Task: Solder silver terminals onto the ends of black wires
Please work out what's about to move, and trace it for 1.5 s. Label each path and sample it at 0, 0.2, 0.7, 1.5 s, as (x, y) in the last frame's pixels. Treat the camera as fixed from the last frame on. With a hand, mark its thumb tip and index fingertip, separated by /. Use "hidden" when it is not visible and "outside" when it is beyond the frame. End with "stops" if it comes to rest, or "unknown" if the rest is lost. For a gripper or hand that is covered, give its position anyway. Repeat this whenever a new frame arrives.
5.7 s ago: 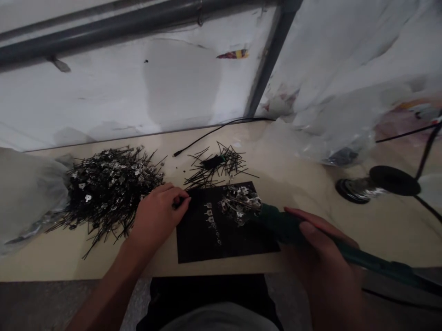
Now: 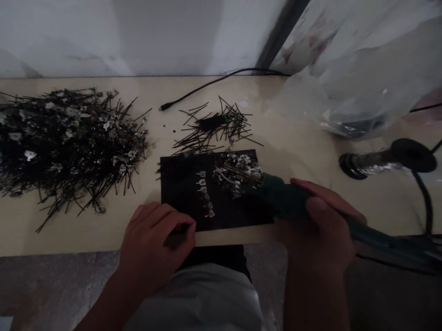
green soldering iron: (290, 200) (295, 199) (279, 197) (292, 197)
left hand: (187, 220)/(191, 227) (187, 217)/(190, 225) (49, 163)/(52, 153) (176, 166)/(179, 163)
right hand: (299, 194)/(293, 183) (304, 191)/(297, 182) (298, 189)/(288, 183) (310, 189)/(305, 184)

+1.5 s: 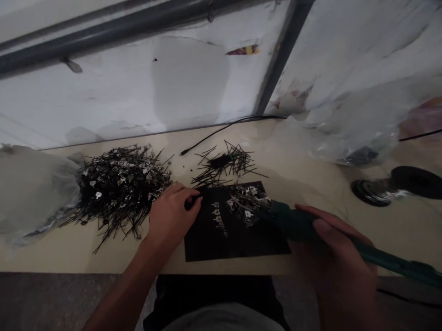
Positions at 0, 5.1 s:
short black wire: (202, 195) (216, 237)
left hand: (197, 198)/(199, 195) (207, 233)/(211, 239)

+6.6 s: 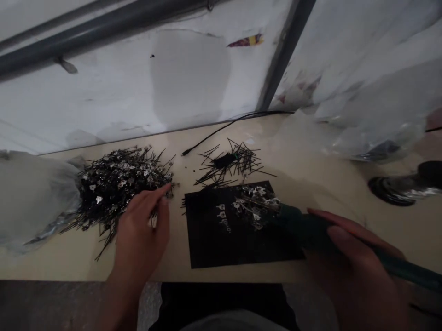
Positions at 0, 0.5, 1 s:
left hand: (165, 198)/(170, 185) (197, 195)/(201, 195) (196, 197)/(198, 199)
right hand: (318, 220)/(315, 216) (324, 220)/(323, 216) (327, 222)/(327, 218)

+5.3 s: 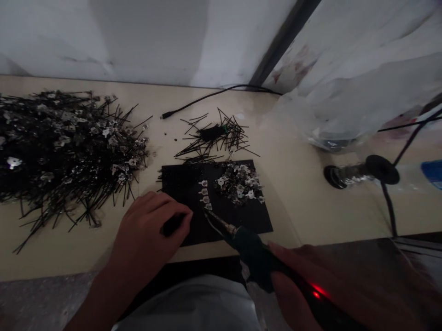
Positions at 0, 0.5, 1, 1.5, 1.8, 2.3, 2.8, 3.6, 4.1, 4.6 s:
green soldering iron: hidden (278, 210) (284, 197) (285, 195) (280, 193) (285, 189) (286, 188) (285, 215) (265, 255) (257, 255)
silver terminal: (208, 207) (208, 207) (208, 207) (167, 203) hidden hidden hidden hidden hidden hidden
short black wire: (195, 211) (193, 210) (191, 209) (147, 207) hidden hidden hidden hidden hidden hidden
short black wire: hidden hidden hidden hidden hidden (180, 173) (182, 179) (184, 204) (187, 202) (188, 203)
left hand: (183, 211)/(188, 216) (182, 208)/(186, 215) (180, 208)/(183, 213) (126, 210)/(133, 209) outside (170, 178)/(174, 173) (173, 179)/(172, 181) (173, 208)/(177, 211) (176, 202)/(179, 207) (179, 202)/(182, 207)

